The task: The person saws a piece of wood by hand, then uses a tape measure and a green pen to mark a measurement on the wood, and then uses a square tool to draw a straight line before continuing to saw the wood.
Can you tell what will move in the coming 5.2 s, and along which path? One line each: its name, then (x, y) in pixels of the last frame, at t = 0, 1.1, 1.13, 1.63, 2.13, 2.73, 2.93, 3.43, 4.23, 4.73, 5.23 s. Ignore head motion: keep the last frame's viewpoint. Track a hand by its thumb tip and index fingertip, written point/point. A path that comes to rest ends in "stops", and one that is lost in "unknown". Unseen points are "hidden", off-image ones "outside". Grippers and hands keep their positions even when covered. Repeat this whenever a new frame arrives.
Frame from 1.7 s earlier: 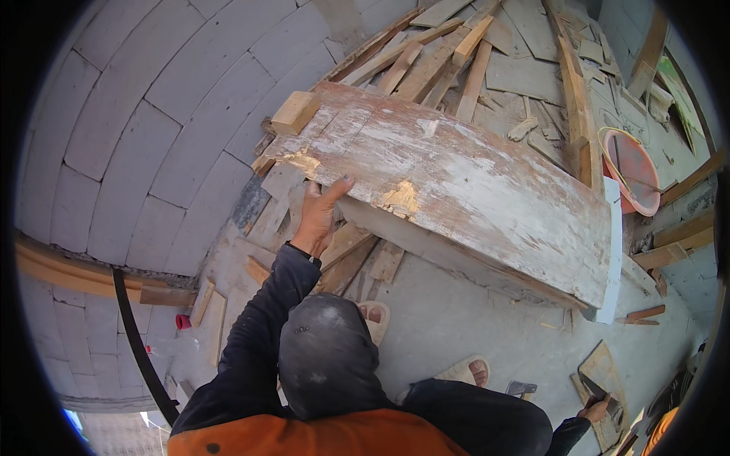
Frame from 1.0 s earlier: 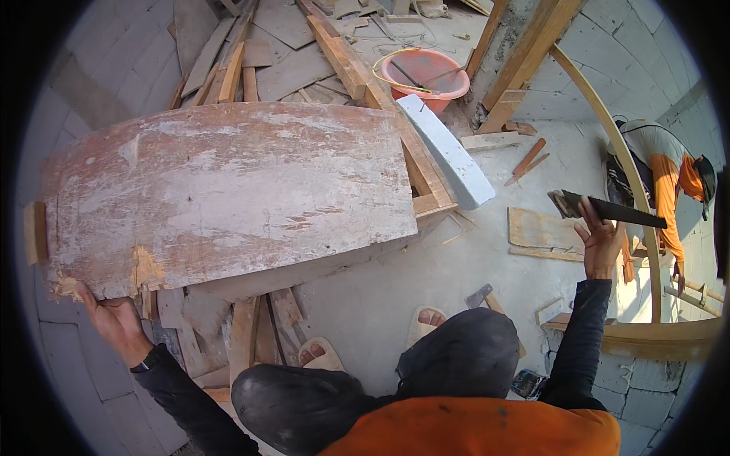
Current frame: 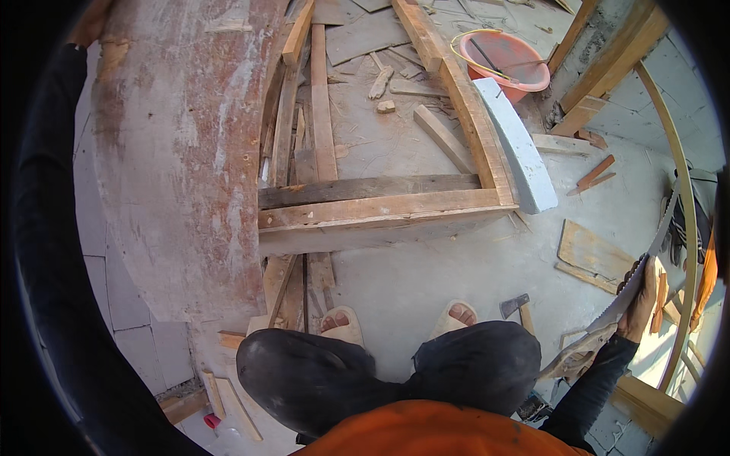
weathered reddish plywood board with a wood block attached: (182, 154) (293, 139) (284, 138) (273, 133) (283, 145) (444, 142) (463, 158) (446, 165) (427, 150) (460, 130) (448, 140)
hand saw with wooden handle: (622, 302) (561, 256) (562, 247) (557, 278) (557, 278) (557, 278) (557, 278) (557, 278) (557, 278) (561, 284) (553, 297)
white aerated concrete block: (516, 146) (516, 146) (516, 146) (529, 152) (556, 177) (563, 219) stops
left hand: outside (278, 83)/(268, 76) (275, 83)/(265, 77) (265, 87)/(256, 82) (265, 81)/(261, 81) (454, 66)/(438, 64) (488, 91)/(469, 79) (448, 102)/(415, 105) (430, 87)/(404, 81) (472, 191)/(499, 137) (364, 183)/(405, 159)
right hand: (653, 262)/(643, 259) (554, 247)/(571, 246) (554, 233)/(577, 231) (528, 207)/(555, 178) (555, 220)/(587, 198) (567, 172)/(560, 167) (585, 193)/(595, 192) (551, 308)/(567, 301) (500, 344)/(526, 330) (499, 343)/(518, 331) (525, 332)/(532, 335)

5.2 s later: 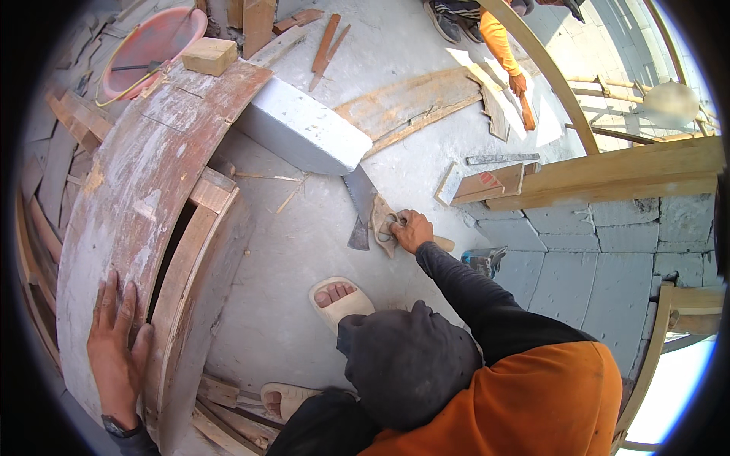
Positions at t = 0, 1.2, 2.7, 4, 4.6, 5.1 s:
weathered reddish plywood board with a wood block attached: (131, 217) (128, 245) (203, 282) (109, 180) (105, 164) (63, 211)
left hand: (135, 339)/(125, 286) outside/(128, 447) (159, 445)/(179, 451) (133, 134)/(101, 162) (134, 128)/(101, 158) (133, 136)/(103, 163)
right hand: (391, 225)/(400, 219) (566, 184)/(544, 168) outside (199, 39)/(214, 35) (176, 41)/(199, 42) (153, 20)/(172, 23)

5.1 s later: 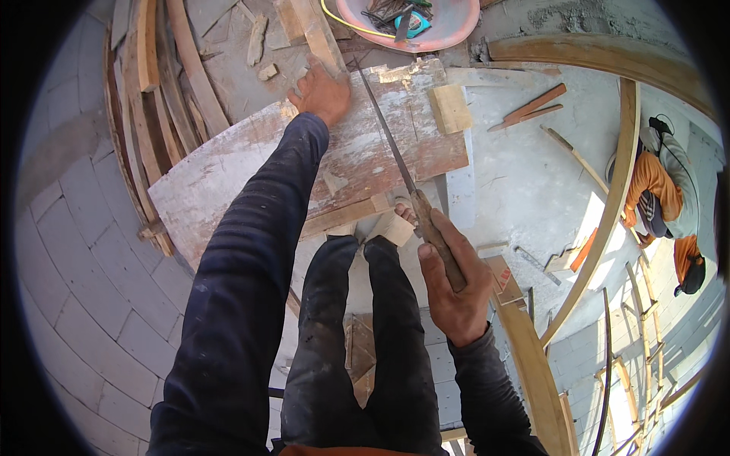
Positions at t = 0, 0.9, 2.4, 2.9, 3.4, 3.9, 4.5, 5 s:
hand saw with wooden handle: (407, 180) (412, 142) (381, 106) (403, 167) (396, 157) (375, 97) (406, 192) (402, 177)
left hand: (351, 75)/(306, 60) (355, 94)/(314, 58) (369, 156)/(348, 84) (366, 152)/(341, 82) (371, 151)/(342, 80) unknown
right hand: (427, 250)/(439, 215) (432, 198)/(438, 167) (402, 146)/(408, 125) (423, 217)/(426, 188) (414, 212)/(425, 184) (394, 151)/(402, 132) (424, 255)/(434, 227) (416, 230)/(426, 204)

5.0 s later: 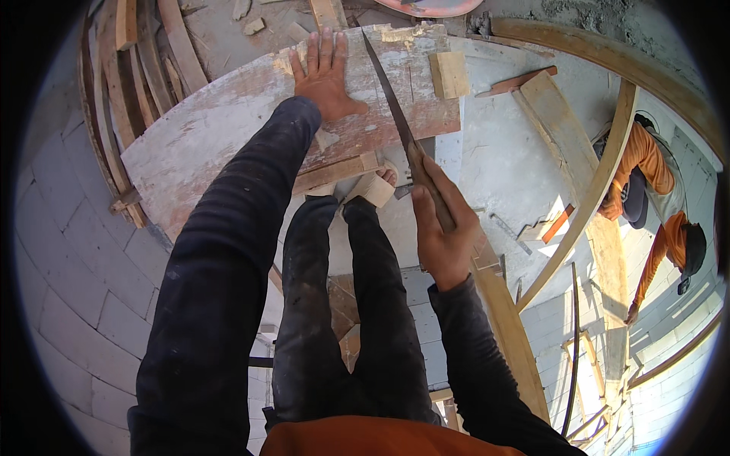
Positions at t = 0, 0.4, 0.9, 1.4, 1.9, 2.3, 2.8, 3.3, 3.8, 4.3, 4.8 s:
hand saw with wooden handle: (406, 137) (402, 137) (389, 73) (388, 93) (406, 151) (403, 141) (410, 168) (407, 162) (407, 122) (419, 207) (411, 187)
right hand: (419, 191)/(428, 165) (418, 190)/(427, 164) (399, 111)/(407, 91) (403, 139)/(408, 120) (424, 207)/(431, 179) (418, 194)/(425, 166) (424, 227)/(432, 200) (422, 216)/(428, 191) (417, 159)/(422, 142) (432, 270)/(443, 244) (425, 249)/(433, 224)

